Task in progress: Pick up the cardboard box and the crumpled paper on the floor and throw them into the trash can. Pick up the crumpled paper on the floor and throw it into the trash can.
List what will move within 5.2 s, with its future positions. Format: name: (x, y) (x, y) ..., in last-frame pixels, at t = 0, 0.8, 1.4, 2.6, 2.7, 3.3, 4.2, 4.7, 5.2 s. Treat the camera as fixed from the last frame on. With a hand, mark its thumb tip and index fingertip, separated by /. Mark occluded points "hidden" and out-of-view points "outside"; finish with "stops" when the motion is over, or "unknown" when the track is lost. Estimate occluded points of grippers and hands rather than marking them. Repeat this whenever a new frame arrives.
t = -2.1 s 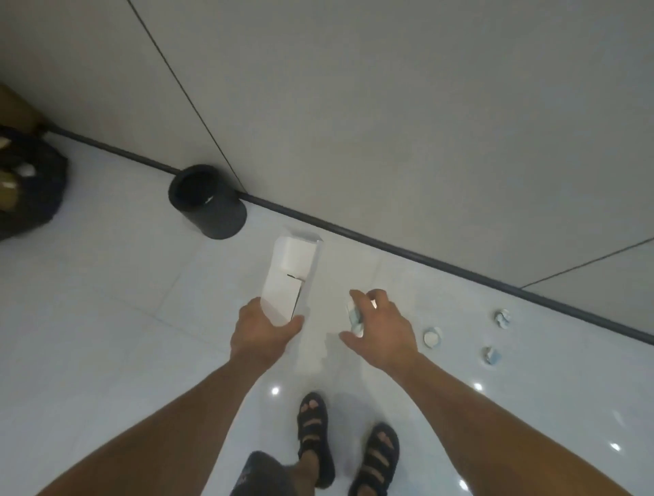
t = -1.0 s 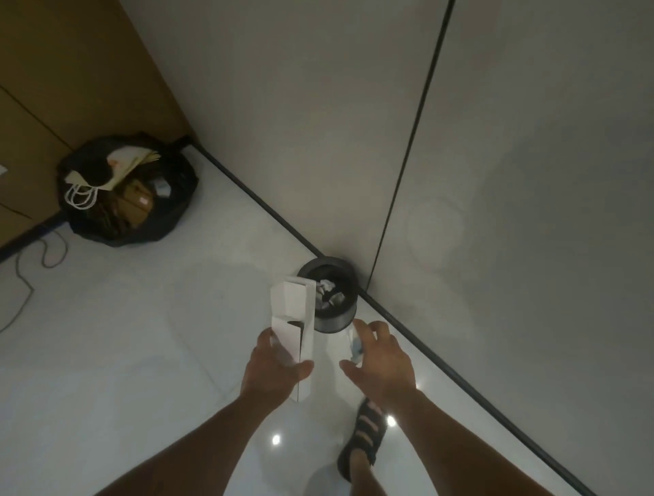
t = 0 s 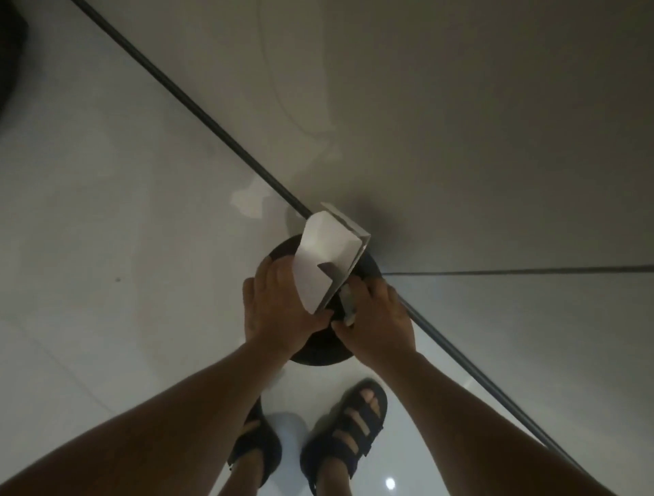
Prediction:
white cardboard box: (327, 261) (321, 278) stops
left hand: (336, 313)/(293, 259) (302, 335)/(264, 267) outside/(474, 403) outside outside outside outside outside outside
right hand: (330, 315)/(347, 280) (335, 336)/(365, 286) outside/(561, 484) outside outside outside outside outside outside

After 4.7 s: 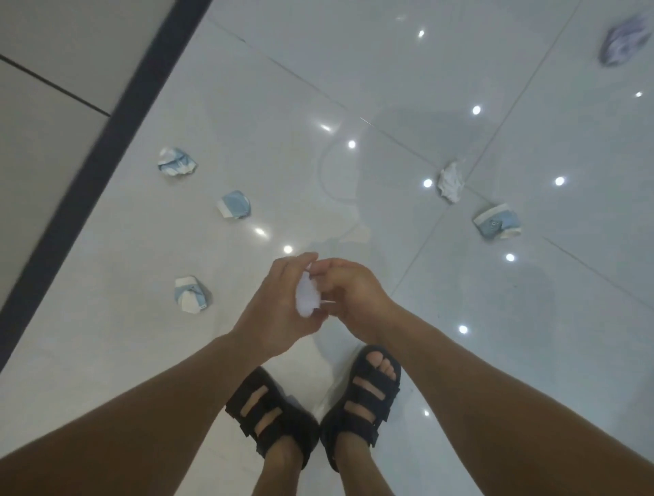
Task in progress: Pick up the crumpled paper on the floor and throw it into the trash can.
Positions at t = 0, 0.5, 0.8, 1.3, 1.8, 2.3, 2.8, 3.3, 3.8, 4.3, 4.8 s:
crumpled white paper with black mark: (308, 294) (271, 313) (264, 322) (168, 351) outside outside outside outside outside outside outside
small lilac crumpled paper: (328, 289) (328, 287) (325, 295) (239, 316) outside outside outside outside outside hidden hidden
left hand: (329, 315)/(315, 256) (274, 316)/(270, 306) (262, 330)/(260, 316) (155, 369)/(148, 344) outside outside outside outside outside outside outside
right hand: (315, 285)/(303, 276) (329, 299)/(325, 264) (329, 302)/(324, 281) (230, 333)/(217, 295) outside outside outside outside outside outside outside

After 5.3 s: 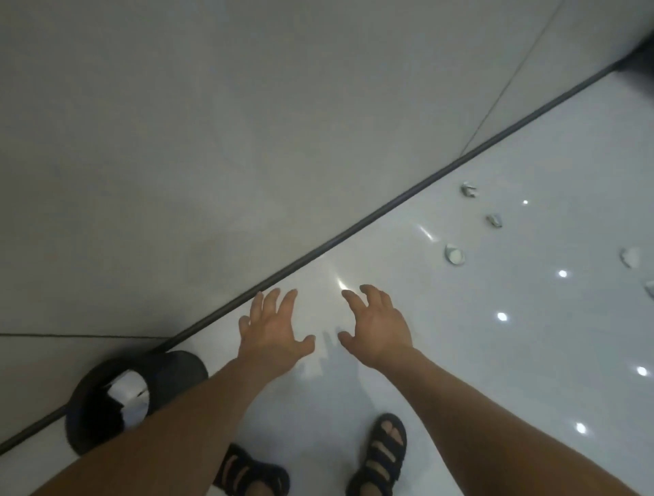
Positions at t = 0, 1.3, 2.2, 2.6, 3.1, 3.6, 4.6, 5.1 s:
crumpled blue-white paper cup: (455, 255) (455, 255) (453, 253) (486, 226) (469, 228) (476, 196) (587, 122) hidden
crumpled blue-white paper cup: (495, 220) (495, 220) (495, 220) (495, 220) (495, 220) (502, 206) outside outside
left hand: (314, 332)/(291, 286) (521, 212)/(499, 185) (461, 239)/(452, 222) (493, 226)/(489, 209) (474, 228)/(469, 220) (482, 195)/(476, 187) outside/(583, 95) unknown
right hand: (338, 327)/(346, 286) (526, 227)/(533, 207) (463, 259)/(462, 245) (491, 228)/(488, 213) (492, 226)/(498, 207) (503, 208)/(499, 198) outside/(639, 34) unknown

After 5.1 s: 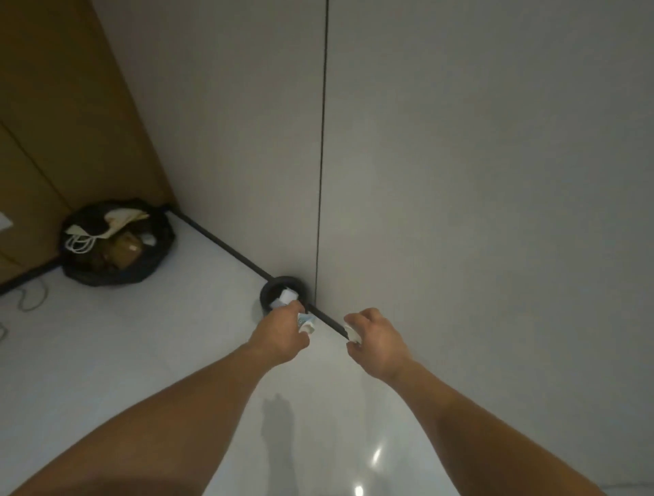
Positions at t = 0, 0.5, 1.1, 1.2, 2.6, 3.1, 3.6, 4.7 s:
crumpled blue-white paper cup: (306, 323) (253, 262) (252, 228) (251, 231) hidden hidden hidden hidden
crumpled blue-white paper cup: (353, 331) (287, 260) (280, 232) (279, 235) hidden hidden hidden hidden
left hand: (306, 333)/(303, 312) (253, 267)/(248, 255) (252, 230)/(249, 224) (252, 232)/(251, 226) (282, 267)/(286, 252) (309, 253)/(326, 236) (407, 375)/(442, 348) outside
right hand: (350, 341)/(345, 315) (286, 266)/(281, 250) (278, 234)/(278, 224) (275, 235)/(278, 229) (290, 271)/(303, 263) (313, 273)/(340, 267) (404, 415)/(453, 421) outside

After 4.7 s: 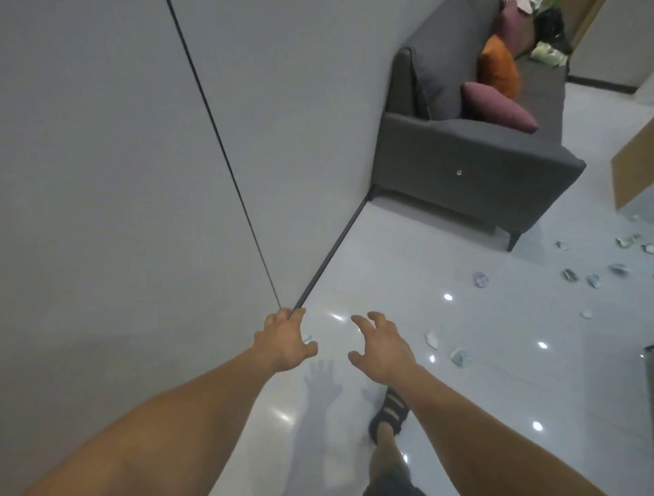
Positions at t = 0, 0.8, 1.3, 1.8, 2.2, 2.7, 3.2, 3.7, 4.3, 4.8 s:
crumpled blue-white paper cup: (308, 339) (308, 339) (302, 340) (332, 335) (380, 324) (405, 326) (386, 324) (385, 270) (345, 293) outside
crumpled white tissue: (432, 340) (432, 340) (432, 340) (432, 340) (432, 340) (432, 340) (422, 342) (420, 282) (396, 262) (316, 468)
left hand: (315, 342)/(301, 305) (323, 324)/(310, 316) (301, 343)/(293, 336) (340, 333)/(330, 323) (384, 329)/(387, 320) (411, 328)/(411, 316) (390, 326)/(390, 315) (390, 270)/(386, 257) (360, 293)/(334, 277) outside
right hand: (350, 350)/(354, 314) (333, 332)/(334, 315) (305, 345)/(305, 331) (330, 340)/(334, 326) (377, 335)/(387, 322) (431, 339)/(436, 324) (425, 344)/(424, 337) (423, 282)/(419, 279) (401, 261)/(385, 256) (326, 464)/(293, 461)

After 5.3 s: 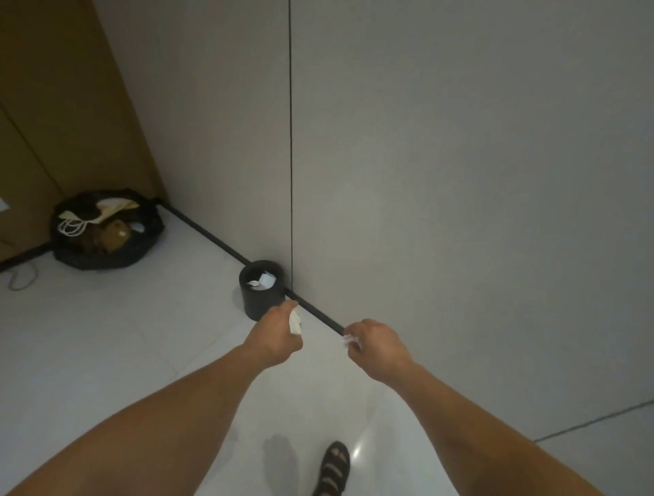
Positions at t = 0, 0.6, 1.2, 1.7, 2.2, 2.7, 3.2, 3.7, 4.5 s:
crumpled blue-white paper cup: (295, 321) (235, 236) (223, 210) (249, 247) (251, 276) (251, 276) (251, 276) hidden hidden
crumpled white tissue: (352, 341) (283, 242) (250, 215) (257, 251) (266, 278) hidden hidden hidden hidden
left hand: (300, 340)/(294, 301) (242, 242)/(233, 222) (224, 211)/(221, 199) (250, 243)/(248, 239) (250, 276)/(249, 263) (242, 228)/(248, 216) (261, 204)/(277, 190) (310, 266)/(343, 249) (474, 434)/(537, 437)
right hand: (350, 342)/(343, 332) (285, 241)/(281, 238) (248, 212)/(250, 208) (256, 247)/(258, 247) (264, 277)/(268, 276) (252, 242)/(267, 240) (274, 216)/(296, 215) (314, 293)/(347, 300) outside

